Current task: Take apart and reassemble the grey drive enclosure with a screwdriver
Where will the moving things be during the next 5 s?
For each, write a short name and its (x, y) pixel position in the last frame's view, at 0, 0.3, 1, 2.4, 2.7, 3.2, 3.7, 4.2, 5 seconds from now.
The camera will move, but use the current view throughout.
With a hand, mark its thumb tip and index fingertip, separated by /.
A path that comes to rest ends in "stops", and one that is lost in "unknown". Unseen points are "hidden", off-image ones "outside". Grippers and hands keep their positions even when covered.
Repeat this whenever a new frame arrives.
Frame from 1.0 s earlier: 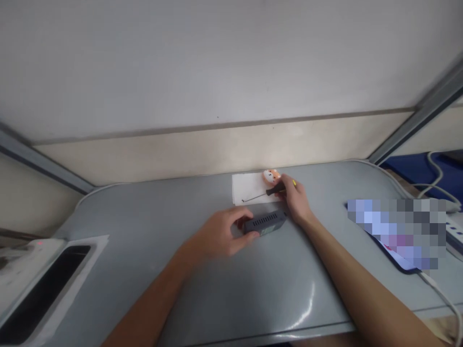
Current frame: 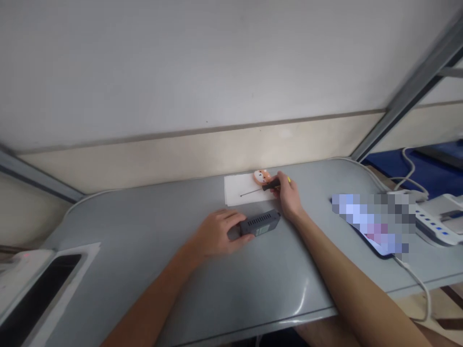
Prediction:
black and yellow screwdriver: (270, 185) (269, 185) (278, 183) (278, 186) (273, 189) (270, 190) (273, 189) (268, 188) (286, 185)
grey drive enclosure shell: (259, 225) (259, 224) (257, 223) (257, 215) (254, 215) (254, 217) (255, 216) (255, 215) (247, 214)
left hand: (251, 235)/(246, 226) (251, 235)/(246, 227) (246, 224)/(244, 222) (242, 209)/(241, 223) (232, 202)/(241, 210) (233, 211)/(239, 208) (236, 215)/(243, 213) (246, 222)/(242, 212) (231, 213)/(233, 211)
right hand: (278, 172)/(270, 182) (277, 172)/(269, 183) (287, 168)/(283, 179) (282, 171)/(281, 181) (278, 173)/(274, 184) (275, 174)/(272, 185) (277, 173)/(274, 184) (276, 173)/(269, 186) (291, 170)/(290, 180)

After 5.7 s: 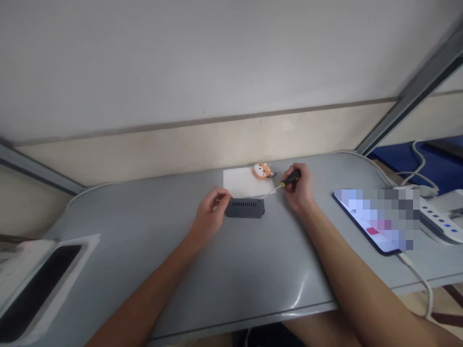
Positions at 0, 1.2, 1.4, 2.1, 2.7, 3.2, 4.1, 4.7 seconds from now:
black and yellow screwdriver: (287, 180) (286, 181) (285, 181) (286, 181) (286, 182) (286, 181) (280, 179) (268, 185)
left hand: (228, 196)/(231, 201) (249, 213)/(258, 205) (250, 213)/(259, 202) (250, 212)/(259, 200) (250, 212)/(258, 199) (250, 212)/(259, 201) (238, 205)/(244, 194) (228, 199)/(231, 204)
right hand: (293, 165)/(292, 174) (292, 165)/(291, 174) (292, 164)/(291, 174) (292, 165)/(291, 174) (291, 165)/(290, 174) (290, 165)/(289, 174) (289, 162)/(284, 174) (281, 163)/(270, 181)

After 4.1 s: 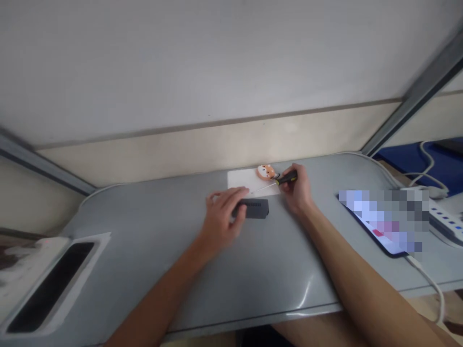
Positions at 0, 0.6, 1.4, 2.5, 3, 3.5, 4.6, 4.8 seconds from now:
black and yellow screwdriver: (284, 179) (272, 185) (272, 188) (251, 172) (284, 162) (311, 218) (277, 223) (281, 222)
left hand: (242, 205)/(248, 193) (232, 199)/(235, 203) (237, 201)/(239, 205) (237, 201)/(237, 206) (244, 211)/(242, 203) (245, 204)/(245, 208) (247, 210)/(252, 208) (246, 210)/(251, 208)
right hand: (292, 162)/(288, 174) (285, 163)/(274, 181) (284, 167)/(275, 184) (256, 151)/(253, 157) (302, 140)/(290, 155) (332, 198)/(320, 209) (282, 211)/(281, 217) (291, 208)/(286, 215)

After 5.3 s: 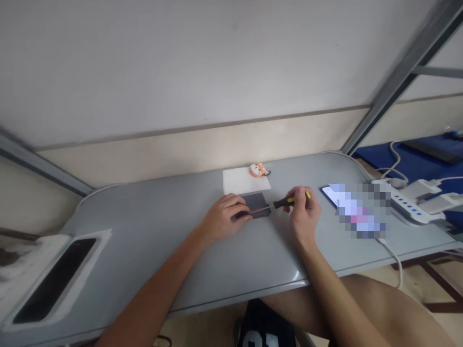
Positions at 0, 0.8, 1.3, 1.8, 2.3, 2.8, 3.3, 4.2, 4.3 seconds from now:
black and yellow screwdriver: (281, 203) (289, 199) (282, 171) (265, 180) (265, 182) (266, 182) (266, 183) (263, 192) (266, 185)
grey drive enclosure shell: (252, 205) (249, 207) (249, 211) (238, 218) stops
left hand: (252, 216)/(251, 215) (235, 184)/(235, 185) (247, 211)/(247, 197) (231, 199)/(240, 200) (231, 198)/(239, 201) (230, 199)/(238, 202) (231, 199)/(239, 202) (237, 203)/(243, 201) (249, 217)/(251, 206)
right hand: (298, 186)/(290, 197) (307, 183)/(296, 195) (295, 153)/(289, 166) (269, 161)/(268, 173) (268, 163)/(268, 175) (270, 162)/(270, 175) (269, 163)/(269, 175) (260, 170)/(262, 183) (266, 164)/(267, 177)

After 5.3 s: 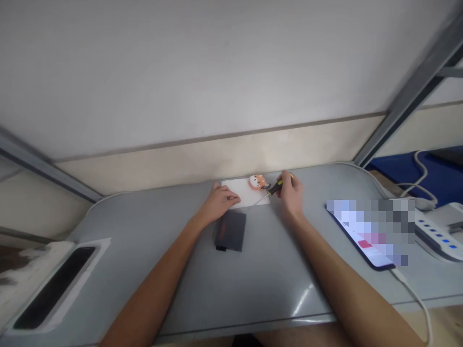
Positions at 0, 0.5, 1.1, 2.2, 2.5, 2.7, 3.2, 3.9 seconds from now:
black and yellow screwdriver: (274, 189) (276, 189) (282, 197) (274, 206) (257, 213) (253, 214) (273, 202) (261, 207)
grey drive enclosure shell: (231, 231) (231, 231) (242, 228) (252, 228) (255, 228) (254, 228) (275, 225) (273, 227)
left hand: (240, 199)/(241, 201) (236, 197)/(236, 198) (239, 234)/(237, 210) (243, 247)/(242, 225) (244, 247)/(248, 221) (241, 244)/(247, 216) (238, 241)/(244, 219) (235, 241)/(238, 231)
right hand: (283, 170)/(279, 182) (285, 168)/(281, 181) (283, 174)/(283, 187) (274, 187)/(279, 200) (260, 198)/(261, 208) (246, 205)/(252, 216) (271, 184)/(276, 197) (259, 192)/(263, 201)

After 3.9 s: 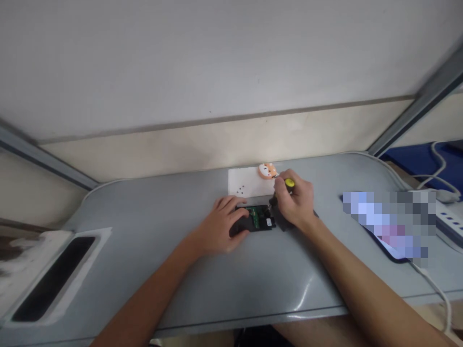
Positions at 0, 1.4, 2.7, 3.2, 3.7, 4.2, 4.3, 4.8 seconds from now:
black and yellow screwdriver: (278, 196) (297, 181) (274, 194) (277, 183) stops
left hand: (246, 232)/(249, 221) (262, 186)/(260, 190) (259, 227)/(261, 219) (259, 227)/(261, 221) (262, 229)/(260, 221) stops
right hand: (276, 179)/(280, 190) (308, 159)/(302, 173) (270, 178)/(268, 182) (290, 161)/(279, 173) (291, 157)/(277, 173) (292, 157)/(275, 172) (292, 156)/(278, 172) (295, 153)/(279, 169)

